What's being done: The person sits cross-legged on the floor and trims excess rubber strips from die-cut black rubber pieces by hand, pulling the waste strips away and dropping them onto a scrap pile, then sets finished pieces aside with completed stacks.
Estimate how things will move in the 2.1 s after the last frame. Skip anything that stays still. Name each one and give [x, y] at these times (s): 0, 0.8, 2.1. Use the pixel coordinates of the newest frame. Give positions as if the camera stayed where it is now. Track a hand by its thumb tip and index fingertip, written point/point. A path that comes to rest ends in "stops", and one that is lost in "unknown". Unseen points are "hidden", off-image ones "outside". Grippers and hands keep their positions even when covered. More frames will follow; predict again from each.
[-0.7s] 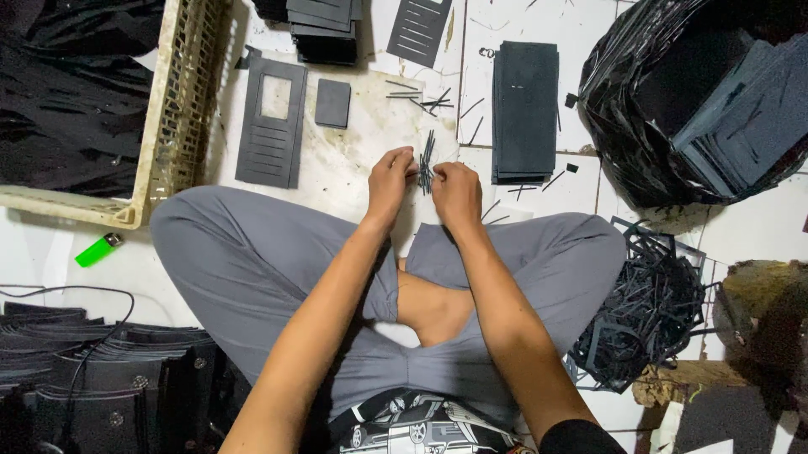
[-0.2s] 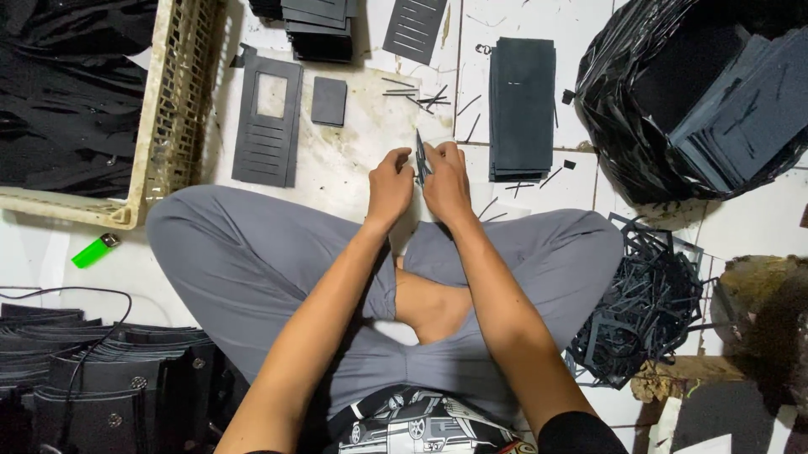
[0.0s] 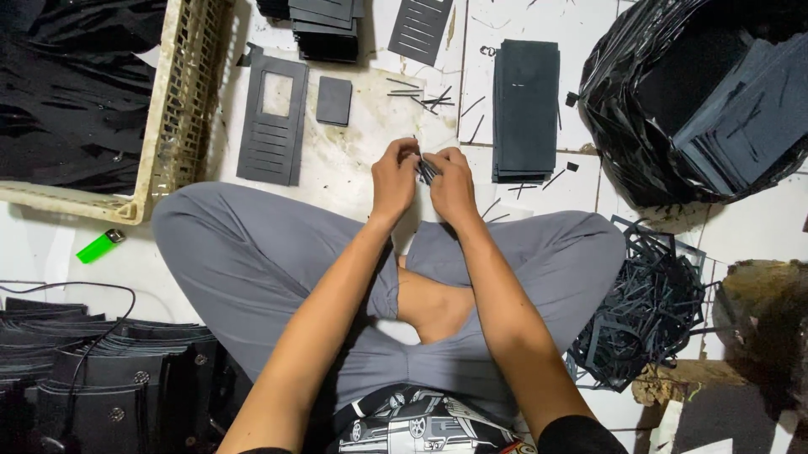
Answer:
left hand: [410, 159]/[416, 140] [415, 164]/[418, 155] [601, 271]/[612, 259]
right hand: [441, 180]/[425, 158] [435, 178]/[422, 158] [663, 314]/[670, 301]

